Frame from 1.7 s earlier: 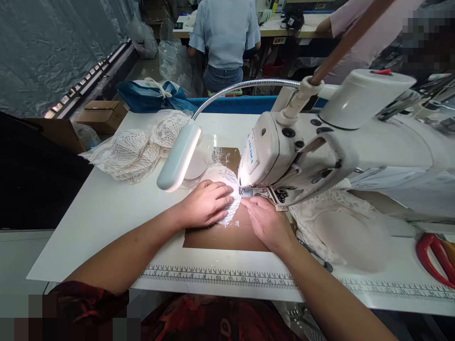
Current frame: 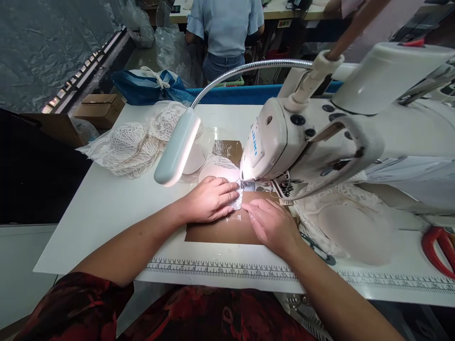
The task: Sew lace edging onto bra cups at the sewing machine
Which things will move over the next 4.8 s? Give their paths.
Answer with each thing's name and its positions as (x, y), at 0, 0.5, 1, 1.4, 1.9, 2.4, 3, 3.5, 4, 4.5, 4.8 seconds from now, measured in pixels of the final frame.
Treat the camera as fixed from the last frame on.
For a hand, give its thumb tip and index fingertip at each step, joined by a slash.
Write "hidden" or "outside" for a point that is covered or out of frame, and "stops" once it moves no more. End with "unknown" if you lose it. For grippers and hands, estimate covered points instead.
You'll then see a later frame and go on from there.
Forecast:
lace-covered bra cup: (221, 178) (221, 178) (222, 178) (222, 177) (222, 178) (222, 178) (222, 176) (220, 170) (218, 166) (220, 194) (220, 192)
left hand: (234, 209)/(239, 194) (235, 208)/(228, 206) (232, 202)/(229, 206) (233, 213)/(237, 209) (233, 214)/(235, 210) (233, 214)/(234, 211) (234, 201)/(240, 193) (236, 197)/(242, 192) (234, 191)/(238, 185) (235, 224)/(232, 206) (234, 208)/(230, 213)
right hand: (254, 212)/(241, 206) (254, 216)/(241, 212) (244, 218)/(235, 213) (242, 222)/(235, 216) (242, 223)/(234, 216) (252, 217)/(239, 213) (251, 216)/(241, 212) (255, 205)/(242, 195) (255, 204)/(241, 193) (257, 204)/(245, 198) (253, 206)/(243, 197)

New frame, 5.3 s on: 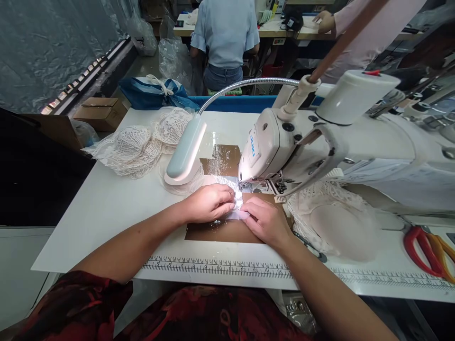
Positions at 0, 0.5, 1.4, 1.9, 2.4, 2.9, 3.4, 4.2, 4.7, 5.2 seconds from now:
lace-covered bra cup: (220, 193) (220, 188) (215, 177) (213, 175) (219, 203) (225, 238) (221, 245) (225, 249) (225, 254) (225, 244)
black thread snips: (313, 250) (313, 250) (313, 250) (313, 250) (288, 223) (280, 225) (252, 216) (241, 216) (239, 211) (250, 214)
left hand: (235, 206)/(235, 206) (234, 210)/(239, 195) (226, 192)/(233, 186) (227, 193)/(229, 180) unknown
right hand: (240, 211)/(240, 214) (245, 212)/(241, 215) (242, 204)/(238, 195) (254, 213)/(248, 200) (296, 238)/(282, 224) (284, 234)/(273, 225) (246, 222)/(237, 209) (242, 222)/(238, 219) (237, 220)/(235, 211) (241, 222)/(243, 226)

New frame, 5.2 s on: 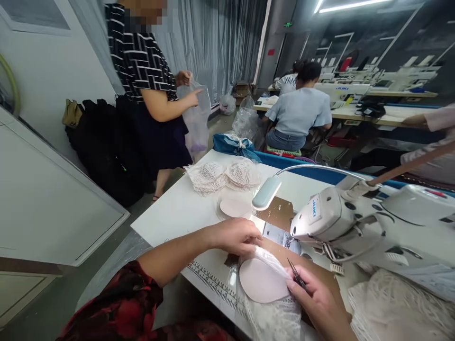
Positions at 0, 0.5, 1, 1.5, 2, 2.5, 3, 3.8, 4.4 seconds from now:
lace-covered bra cup: (267, 287) (268, 301) (266, 294) (266, 300) (286, 297) outside stops
lace-covered bra cup: (236, 206) (236, 206) (236, 206) (236, 206) (244, 222) (252, 257) (251, 269) (250, 274) (251, 276)
black thread snips: (296, 277) (304, 287) (307, 281) (296, 287) (280, 304) (287, 259) (290, 261) (285, 266) (281, 263)
left hand: (254, 253)/(256, 248) (269, 273)/(265, 273) (279, 272)/(277, 277) (275, 269)/(273, 272) (250, 221)/(250, 210) (261, 237)/(259, 238) (278, 262)/(270, 260) (278, 268)/(265, 268) (279, 271)/(258, 262)
right hand: (287, 276)/(287, 284) (290, 286)/(291, 290) (302, 276)/(292, 268) (283, 281)/(290, 296) (299, 316)/(278, 305) (274, 259)/(272, 246) (280, 257)/(275, 256) (279, 264)/(277, 262) (275, 263)/(274, 261)

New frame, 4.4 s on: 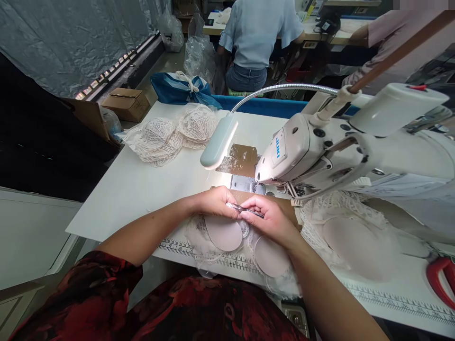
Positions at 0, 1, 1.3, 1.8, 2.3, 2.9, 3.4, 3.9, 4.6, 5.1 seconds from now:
lace-covered bra cup: (220, 233) (219, 226) (223, 229) (224, 227) (224, 230) (231, 232) (244, 220) (236, 204) (235, 197) (235, 186)
black thread snips: (247, 210) (250, 206) (251, 208) (257, 204) (246, 206) (260, 210) (263, 208) (258, 210) (255, 211) (270, 213)
left hand: (246, 219)/(226, 217) (229, 207)/(234, 199) (239, 212)/(239, 206) (241, 209)/(242, 210) (244, 213)/(235, 217) (241, 211)/(235, 212) (249, 210)/(249, 198) (238, 201)/(252, 189) (250, 206)/(255, 195) (244, 194)/(251, 185)
right hand: (242, 212)/(241, 210) (241, 206)/(241, 209) (240, 208)/(239, 210) (255, 203)/(248, 199) (243, 209)/(241, 208) (251, 207)/(259, 214) (261, 210)/(252, 201) (261, 210)/(253, 203) (261, 214)/(252, 198) (266, 214)/(261, 204)

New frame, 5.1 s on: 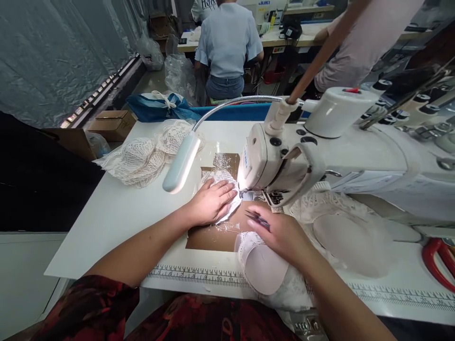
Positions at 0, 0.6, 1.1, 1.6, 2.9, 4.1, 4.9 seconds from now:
lace-covered bra cup: (264, 268) (221, 243) (167, 124) (173, 136) stops
lace-covered bra cup: (222, 196) (194, 220) (115, 150) (132, 159) stops
black thread snips: (258, 220) (246, 222) (239, 231) (233, 239) hidden (301, 257) (301, 257)
lace-covered bra cup: hidden hidden hidden hidden outside (122, 258) (136, 317)
lace-covered bra cup: hidden hidden hidden hidden outside (129, 288) (92, 274)
left hand: (230, 204)/(237, 192) (189, 211)/(195, 203) (116, 145)/(115, 137) (173, 197)/(177, 178) (400, 326)/(386, 299) (101, 231)/(106, 252) (114, 304)/(133, 298)
right hand: (254, 222)/(249, 211) (233, 225)/(229, 219) (171, 149)/(162, 137) (239, 236)/(229, 231) unknown

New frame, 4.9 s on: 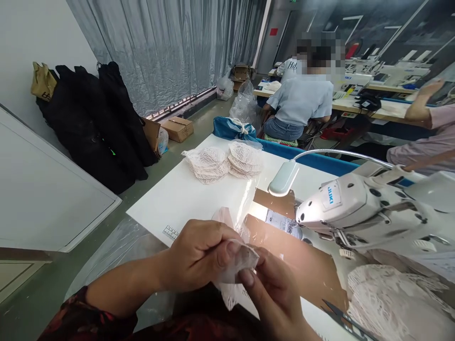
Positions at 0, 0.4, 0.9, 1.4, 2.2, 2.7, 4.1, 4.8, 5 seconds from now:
lace-covered bra cup: (238, 265) (233, 255) (266, 249) (270, 277) (291, 311) hidden (279, 306) (287, 272) (276, 268)
lace-covered bra cup: (226, 223) (226, 223) (221, 220) (215, 204) (215, 204) (208, 206) (213, 205) stops
left hand: (233, 246)/(244, 250) (235, 232)/(240, 235) (220, 245)/(224, 220) (277, 251)/(272, 248) (248, 246)/(252, 255) (212, 225)/(216, 215) (283, 323)/(290, 269) (263, 247)/(279, 262) (285, 294)/(289, 275)
right hand: (244, 272)/(235, 270) (239, 247)/(239, 251) (288, 241)/(279, 240) (272, 256)/(275, 269) (302, 281)/(282, 268) unknown

